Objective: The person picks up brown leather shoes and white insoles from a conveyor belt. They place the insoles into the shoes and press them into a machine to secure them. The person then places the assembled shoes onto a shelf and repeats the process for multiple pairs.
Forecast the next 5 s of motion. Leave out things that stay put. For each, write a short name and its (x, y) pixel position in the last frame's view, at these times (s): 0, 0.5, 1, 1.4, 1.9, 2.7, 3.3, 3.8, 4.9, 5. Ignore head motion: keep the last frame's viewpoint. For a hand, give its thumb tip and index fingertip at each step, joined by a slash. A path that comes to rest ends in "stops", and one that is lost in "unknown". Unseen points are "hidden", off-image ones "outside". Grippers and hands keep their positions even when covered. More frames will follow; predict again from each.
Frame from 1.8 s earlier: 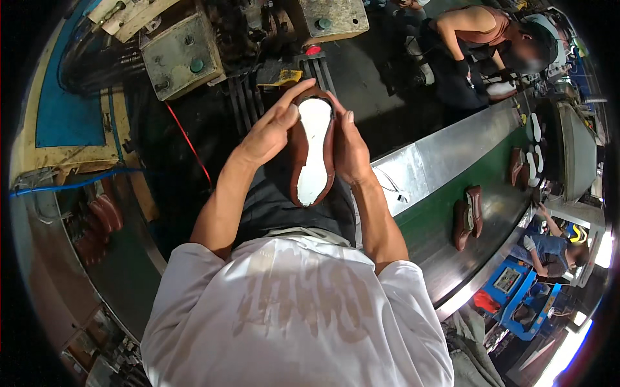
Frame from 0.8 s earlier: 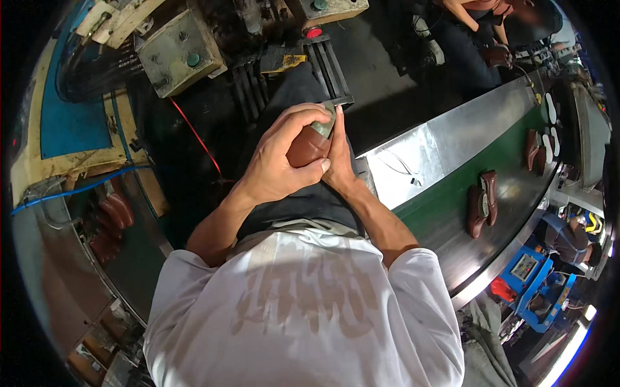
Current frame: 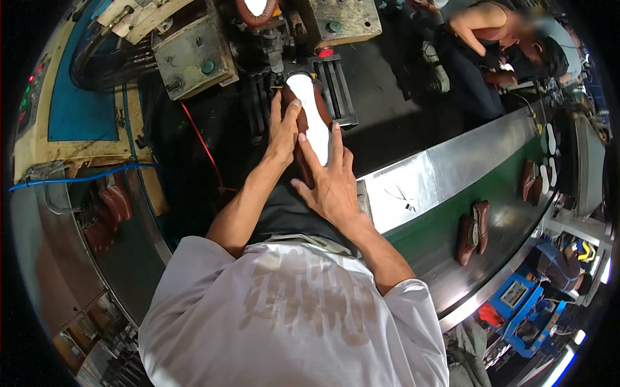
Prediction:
brown leather shoe with white insole: (309, 124) (343, 75) outside outside outside outside outside stops
brown leather shoe with white insole: (257, 10) (257, 10) (202, 49) (188, 145) (212, 146) (228, 103) (154, 221) (143, 276) (133, 265) (132, 264)
left hand: (298, 101)/(286, 91) outside/(237, 0) (166, 65)/(200, 45) (173, 160)/(181, 135) (202, 161)/(206, 138) (228, 121)/(233, 103) (161, 213)/(154, 208) (169, 266)/(151, 254) (136, 208)/(132, 201) (163, 177)/(160, 169)
right hand: (301, 182)/(302, 136) (335, 131)/(344, 91) (257, 7)/outside (244, 23)/outside (248, 5)/outside outside (313, 108)/(317, 88) (313, 102)/(317, 84) (303, 121)/(313, 103) (314, 124)/(325, 107)

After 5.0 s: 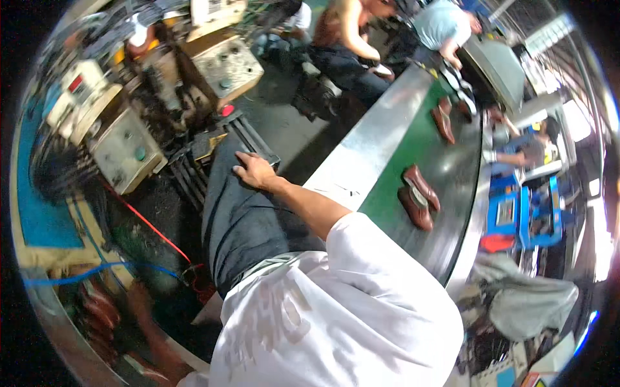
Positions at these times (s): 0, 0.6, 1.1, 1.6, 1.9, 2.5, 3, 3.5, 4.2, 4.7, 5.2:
brown leather shoe with white insole: (140, 39) (140, 39) (140, 39) (140, 39) (140, 39) (140, 39) (140, 39) (140, 39) (151, 74) (117, 167) (150, 241)
brown leather shoe with white insole: (415, 207) (405, 205) (393, 221) (311, 178) (251, 189) (246, 198) (242, 184) (241, 171) (213, 71) (154, 52) (148, 61)
left hand: (136, 278)/(130, 273) (265, 188)/(270, 185) (295, 184)/(299, 182) (298, 130)/(297, 113) (223, 147)/(223, 141) (255, 205)/(236, 159) (251, 190)/(247, 166) (217, 141)/(207, 135) (144, 67)/(144, 66) (102, 189)/(107, 172) (139, 256)/(153, 238)
right hand: (236, 168)/(238, 151) (413, 205)/(425, 195) (393, 216)/(401, 220) (320, 164)/(297, 170) (254, 205)/(252, 179) (248, 206)/(248, 165) (248, 200)/(254, 157) (244, 190)/(249, 148) (224, 112)/(210, 81) (157, 91)/(151, 63) (149, 100)/(142, 72)

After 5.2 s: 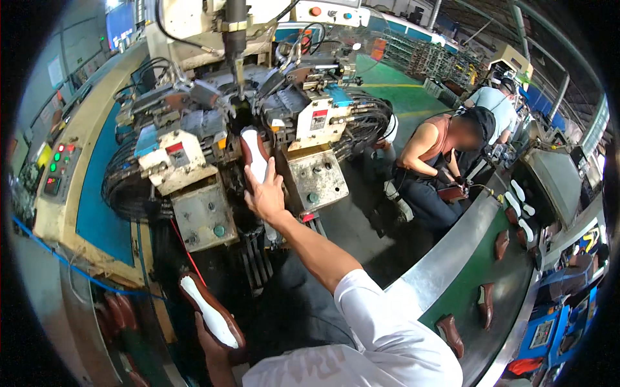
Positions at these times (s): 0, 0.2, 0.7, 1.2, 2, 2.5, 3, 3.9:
brown leather shoe with white insole: (211, 310) (217, 325) (229, 292) (243, 267) (150, 360) (140, 376) (133, 373) hidden
brown leather shoe with white insole: (255, 160) (256, 165) (247, 137) (243, 123) (242, 138) stops
left hand: (193, 311)/(211, 303) (200, 326)/(220, 319) (221, 306)/(232, 303) (235, 282)/(238, 277) (164, 361)/(145, 359) (153, 378)/(138, 373) (149, 379)/(139, 375) (331, 304)/(335, 297)
right hand: (248, 194)/(247, 167) (253, 203)/(253, 177) (245, 166)/(243, 140) (240, 155)/(237, 126) (311, 258)/(314, 244) (308, 258)/(310, 245) (314, 264)/(317, 252) (385, 324)/(394, 313)

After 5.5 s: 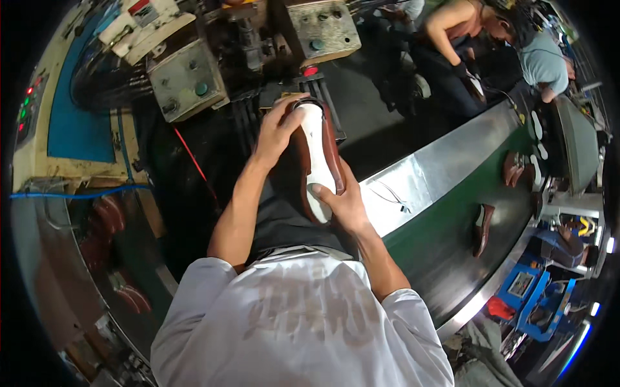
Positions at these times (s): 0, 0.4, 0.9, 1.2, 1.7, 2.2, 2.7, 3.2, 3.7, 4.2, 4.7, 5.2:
brown leather shoe with white insole: outside outside outside outside outside (205, 27) (171, 153) (190, 150) (209, 107) (157, 169) (122, 270) hidden
brown leather shoe with white insole: (317, 160) (305, 161) (310, 170) (302, 127) (326, 126) outside outside outside outside outside outside outside
left hand: (300, 108)/(305, 97) (309, 195)/(303, 123) (315, 187)/(323, 154) (306, 125)/(292, 88) (234, 47)/(228, 48) (189, 37)/(201, 26) (171, 182)/(180, 157) (191, 178)/(197, 156) (215, 147)/(219, 134) (180, 181)/(176, 172) (154, 279)/(136, 270) (135, 258)/(126, 248)
right hand: (315, 186)/(328, 158) (304, 173)/(332, 132) (300, 178)/(329, 140) (308, 166)/(329, 119) (326, 170)/(325, 137) (267, 23)/outside (244, 29)/(245, 1) (234, 30)/(233, 2) outside outside (330, 112)/(327, 107) (381, 155)/(380, 149)

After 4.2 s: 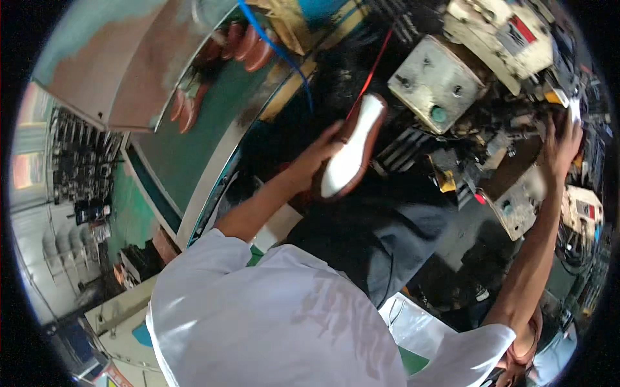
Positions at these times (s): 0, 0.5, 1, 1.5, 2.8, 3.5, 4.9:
brown leather shoe with white insole: (353, 146) (204, 106) hidden hidden hidden (198, 121) (198, 121)
brown leather shoe with white insole: (572, 118) (559, 102) stops
brown leather shoe with white insole: (445, 380) (445, 380) (445, 380) (445, 380) (369, 359) (419, 232) (392, 245)
left hand: (340, 148)/(341, 127) (213, 128)/(210, 106) (219, 94)/(223, 81) (318, 102)/(325, 99) (415, 301)/(418, 302) (459, 221)/(468, 216) (436, 264)/(446, 255)
right hand: (552, 118)/(567, 106) (451, 234)/(454, 227) (427, 287)/(432, 283) (342, 333)/(341, 334) (351, 343)/(355, 342) (395, 272)/(430, 257) (435, 272)/(441, 249)

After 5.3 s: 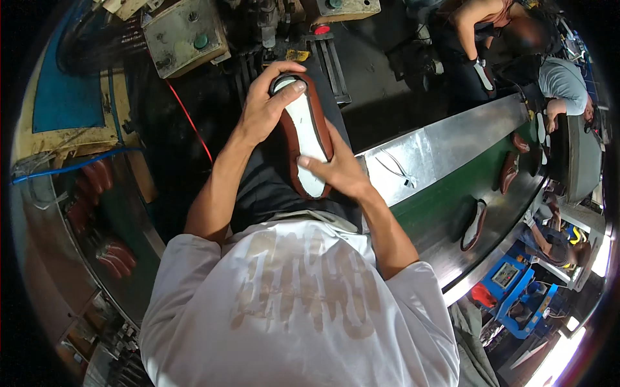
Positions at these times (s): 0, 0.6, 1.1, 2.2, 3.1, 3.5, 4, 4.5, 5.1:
brown leather shoe with white insole: (304, 135) (321, 132) (322, 131) (322, 127) (319, 128) (321, 129) (338, 132) (336, 134) (332, 129)
metal lasting pliers: (400, 173) (398, 170) (409, 162) (330, 143) (354, 104) (324, 145) (379, 171) (401, 180) (401, 180)
left hand: (300, 87)/(301, 72) (295, 172)/(290, 139) (288, 145)/(286, 138) (304, 157)/(294, 127) (306, 142)/(297, 118) (307, 169)/(303, 122) (301, 155)/(326, 121) (342, 170)/(352, 103) (333, 152)/(350, 120)
right hand: (305, 151)/(319, 116) (397, 168)/(403, 166) (399, 163)/(406, 165) (340, 156)/(350, 154) (348, 131)/(359, 122) (345, 158)/(348, 153) (371, 175)/(390, 153) (310, 137)/(347, 98) (309, 134)/(342, 100)

